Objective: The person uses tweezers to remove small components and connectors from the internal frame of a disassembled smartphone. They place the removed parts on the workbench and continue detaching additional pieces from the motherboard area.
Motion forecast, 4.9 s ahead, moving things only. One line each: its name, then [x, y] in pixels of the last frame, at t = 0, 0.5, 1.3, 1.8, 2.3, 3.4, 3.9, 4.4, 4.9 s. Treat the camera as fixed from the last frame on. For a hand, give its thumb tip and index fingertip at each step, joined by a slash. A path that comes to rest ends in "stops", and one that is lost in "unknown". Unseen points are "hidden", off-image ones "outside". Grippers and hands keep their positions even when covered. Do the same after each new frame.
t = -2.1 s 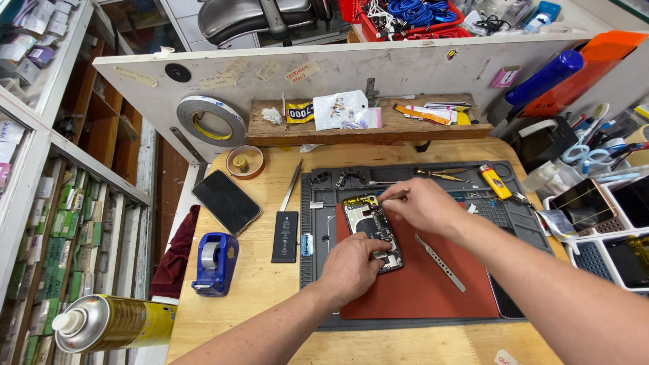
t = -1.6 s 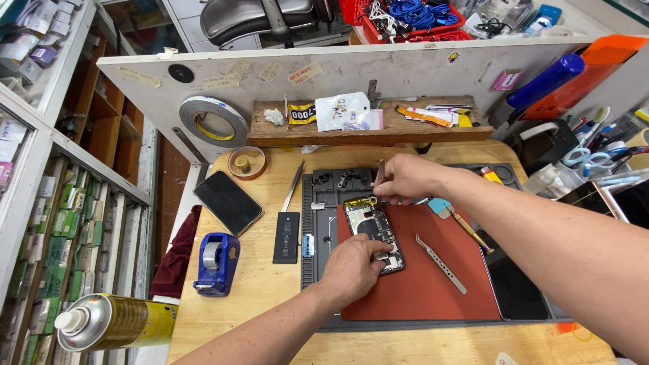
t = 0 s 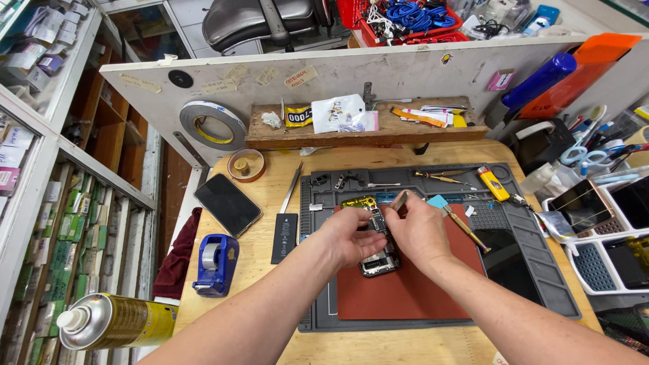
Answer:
opened smartphone frame: [370, 233] [370, 237] [370, 242] [372, 249] [366, 242] [365, 249] [365, 248] [368, 255] [367, 254]
curved metal tweezers: hidden hidden [428, 257] [431, 243] [408, 241] [380, 248] [379, 246] [384, 252] [383, 251]
flat metal pry tool: [398, 202] [410, 201] [437, 243] stops
small phone logic board: [379, 223] [379, 223] [379, 233] [378, 235] [373, 229] [373, 238] [374, 238] stops
left hand: [367, 214]/[370, 221] [355, 229]/[354, 226] [357, 239]/[361, 233] [357, 251]/[361, 246] [356, 248]/[356, 239] [364, 240]/[364, 246] [365, 239]/[363, 246] [366, 227]/[350, 222] [357, 221]/[351, 219]
right hand: [387, 209]/[396, 212] [399, 209]/[404, 202] [426, 251]/[425, 244] [436, 251]/[435, 245] [409, 234]/[399, 238] [386, 256]/[395, 256] stops

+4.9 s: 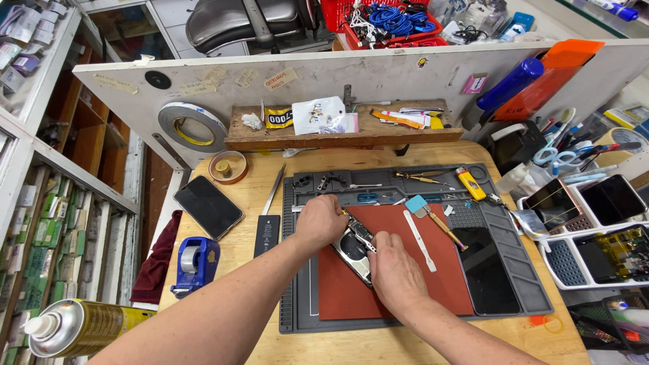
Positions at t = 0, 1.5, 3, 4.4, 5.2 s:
opened smartphone frame: [354, 249] [360, 251] [357, 246] [348, 229] [342, 224]
curved metal tweezers: [369, 245] [410, 240] [411, 257] stops
small phone logic board: [359, 228] [351, 217] [268, 232] [268, 240] [268, 240]
left hand: [344, 217]/[338, 215] [346, 222]/[339, 220] [273, 239]/[272, 244] [336, 234]/[346, 231] [346, 232]/[348, 228]
right hand: [370, 252]/[379, 248] [404, 246]/[415, 238] [377, 249]/[386, 216] [385, 233]/[374, 236] [376, 234]/[367, 234]

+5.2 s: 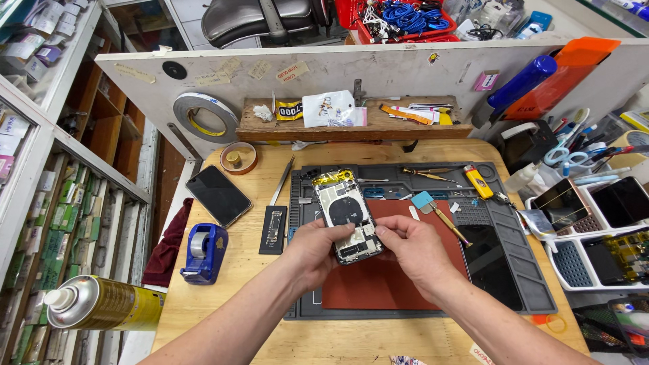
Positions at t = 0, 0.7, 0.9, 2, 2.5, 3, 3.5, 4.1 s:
opened smartphone frame: [346, 216] [346, 216] [345, 219] [270, 176] [277, 178] stops
large black phone screen: [491, 266] [491, 266] [491, 266] [491, 266] [485, 268] [490, 269] [493, 267] [401, 268]
left hand: [350, 224]/[352, 221] [353, 228]/[351, 219] [351, 229]/[350, 223] [254, 187]/[250, 188] [262, 184]/[256, 182] [364, 263]/[364, 261] [370, 266]/[369, 266] [398, 283]/[383, 232]
right hand: [379, 227]/[370, 228] [379, 230]/[370, 229] [377, 231]/[367, 231] [439, 228]/[452, 214] [464, 279]/[506, 241] [466, 277]/[513, 235] [471, 276]/[514, 241] [414, 284]/[408, 259]

